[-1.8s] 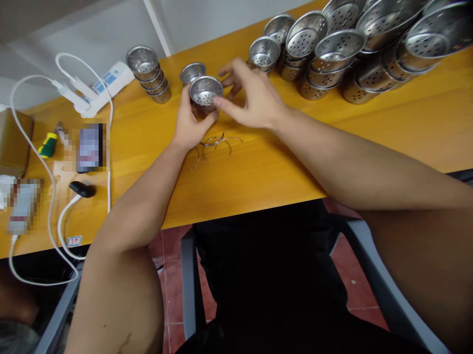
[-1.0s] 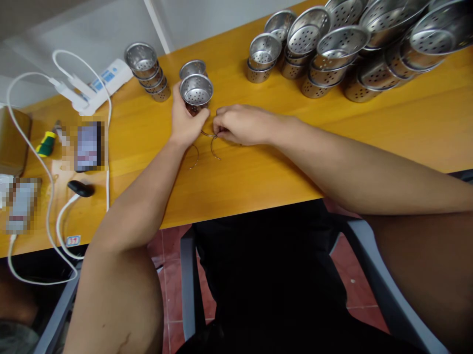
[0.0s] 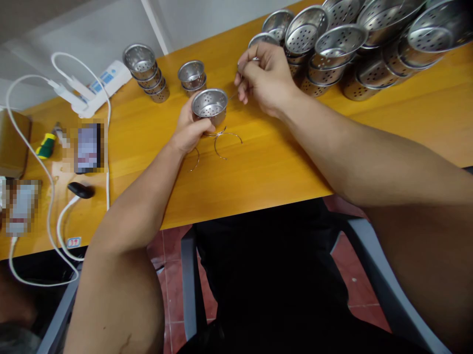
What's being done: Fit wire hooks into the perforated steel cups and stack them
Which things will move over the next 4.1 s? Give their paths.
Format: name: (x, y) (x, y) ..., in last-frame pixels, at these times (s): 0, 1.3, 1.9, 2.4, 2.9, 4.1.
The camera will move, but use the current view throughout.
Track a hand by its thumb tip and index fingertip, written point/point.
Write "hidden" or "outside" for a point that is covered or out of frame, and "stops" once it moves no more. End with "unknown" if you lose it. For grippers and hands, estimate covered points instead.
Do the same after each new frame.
perforated steel cup: (209, 106) (203, 97) (206, 99) (209, 101) hidden (208, 98)
curved wire hook: (246, 67) (239, 64) (234, 71) stops
left hand: (212, 123)/(213, 95) (220, 114)/(200, 82) (226, 114)/(202, 80) (228, 120)/(204, 83) unknown
right hand: (227, 72)/(240, 63) (237, 63)/(236, 65) (232, 71)/(230, 75) (224, 78)/(228, 76) (229, 77)/(226, 77) (224, 78)/(228, 79)

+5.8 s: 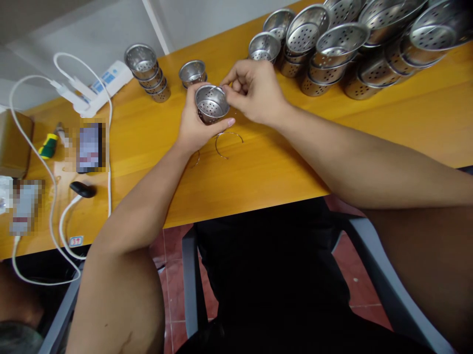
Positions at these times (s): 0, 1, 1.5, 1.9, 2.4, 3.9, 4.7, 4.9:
curved wire hook: (225, 89) (219, 98) (218, 98) (217, 98) hidden hidden hidden hidden
left hand: (233, 117)/(210, 87) (220, 122)/(214, 97) (224, 125)/(213, 95) (223, 125)/(213, 94) (225, 113)/(207, 82) (224, 117)/(209, 85) (222, 114)/(208, 91) (209, 107)/(186, 81)
right hand: (213, 96)/(223, 96) (210, 105)/(219, 99) (206, 109)/(221, 103) (204, 103)/(221, 104) (211, 95)/(219, 102) unknown

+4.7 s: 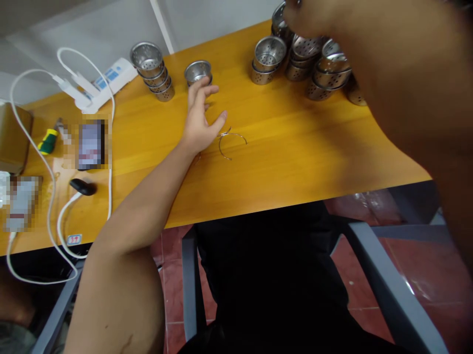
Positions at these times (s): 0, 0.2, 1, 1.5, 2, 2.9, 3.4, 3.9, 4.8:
perforated steel cup: (198, 72) (198, 72) (201, 81) (235, 70) (232, 91) (239, 87) stops
perforated steel cup: (204, 88) (204, 88) (202, 101) (198, 90) (198, 93) (198, 91) (197, 87) (206, 94) (220, 105)
curved wire hook: hidden hidden hidden hidden hidden (221, 132) (222, 118) (230, 88) (237, 80)
curved wire hook: hidden hidden (217, 135) (217, 135) (217, 135) (215, 127) (215, 128) (219, 126) (228, 130)
left hand: (228, 115)/(215, 91) (215, 107)/(193, 80) (221, 105)/(195, 77) (219, 99)/(189, 67) (214, 102)/(190, 78) (219, 99)/(192, 69) (223, 96)/(195, 63) unknown

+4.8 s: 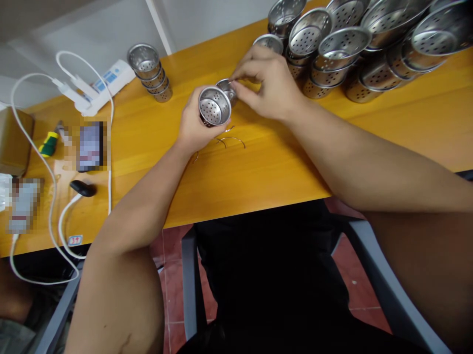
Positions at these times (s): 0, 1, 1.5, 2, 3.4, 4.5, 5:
perforated steel cup: (214, 106) (211, 99) (208, 95) (208, 101) (216, 108) (218, 112) (210, 109)
curved wire hook: (231, 81) (237, 70) (236, 71) (237, 66) (228, 94) (228, 99) (223, 104)
left hand: (230, 120)/(213, 92) (231, 112)/(204, 81) (227, 111)/(202, 76) (231, 112)/(206, 86) (234, 126)/(212, 95) (236, 134)/(218, 103) (223, 123)/(215, 107)
right hand: (225, 89)/(229, 91) (236, 81)/(235, 78) (235, 80)/(236, 81) (237, 75)/(235, 72) (214, 99)/(227, 101) (217, 106)/(224, 105) (215, 107)/(221, 106)

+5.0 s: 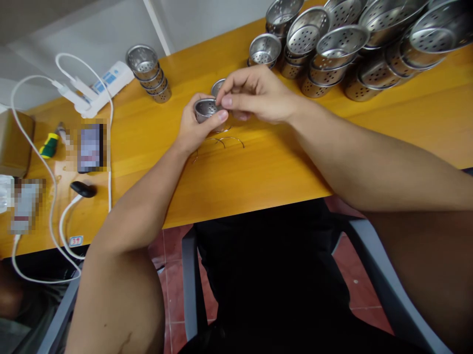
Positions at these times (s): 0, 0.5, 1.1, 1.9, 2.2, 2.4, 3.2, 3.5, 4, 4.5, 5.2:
perforated steel cup: (219, 87) (219, 87) (219, 87) (219, 87) (219, 87) (219, 87) (219, 87) (219, 87) (216, 101) (197, 95) (202, 97)
perforated steel cup: (208, 110) (210, 110) (205, 105) (205, 105) (210, 90) (233, 46) (273, 23) (265, 38) stops
left hand: (221, 123)/(213, 107) (230, 120)/(212, 103) (228, 112)/(206, 93) (234, 114)/(208, 88) (224, 111)/(191, 77) (220, 107)/(188, 75) (217, 114)/(212, 96) (219, 117)/(219, 101) (220, 119)/(215, 102) (200, 94)/(189, 99) (212, 101)/(199, 100)
right hand: (211, 108)/(219, 107) (206, 114)/(223, 108) (205, 111)/(216, 99) (206, 130)/(205, 117) (214, 110)/(212, 106) (231, 77)/(229, 68) (266, 46)/(267, 35) (270, 52)/(265, 41) (246, 72)/(236, 54) (226, 140)/(220, 138) (238, 135)/(239, 137)

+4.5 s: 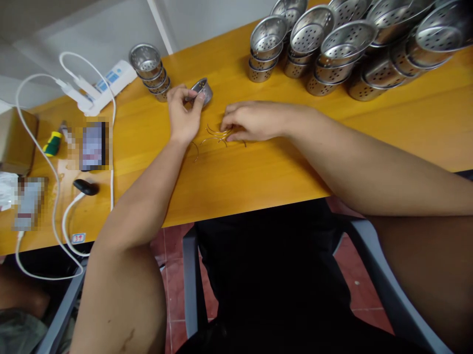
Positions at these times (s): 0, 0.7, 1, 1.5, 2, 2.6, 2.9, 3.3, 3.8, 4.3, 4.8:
perforated steel cup: (201, 93) (206, 95) (210, 90) (203, 94) (208, 98) (222, 109) (225, 113) (222, 105) (222, 100) (218, 103) (218, 106)
curved wire hook: (218, 133) (225, 134) (232, 127) (224, 120) (240, 79) (237, 89) (229, 90) (244, 68) (242, 71) (240, 76) (240, 75)
left hand: (203, 93)/(191, 98) (215, 99)/(202, 99) (219, 99)/(202, 101) (218, 100)/(186, 72) (226, 111)/(200, 83) (229, 131)/(217, 93) (232, 137)/(222, 97) (235, 126)/(216, 87) (223, 125)/(210, 86) (219, 130)/(213, 90) (229, 125)/(216, 94)
right hand: (228, 139)/(222, 137) (241, 134)/(241, 136) (243, 141)/(244, 139) (228, 133)/(223, 121) (229, 93)/(241, 84) (222, 95)/(237, 92) (220, 98)/(228, 98) (238, 80)/(239, 77) (241, 79)/(240, 82) (237, 84)/(238, 86) (236, 84)/(236, 84)

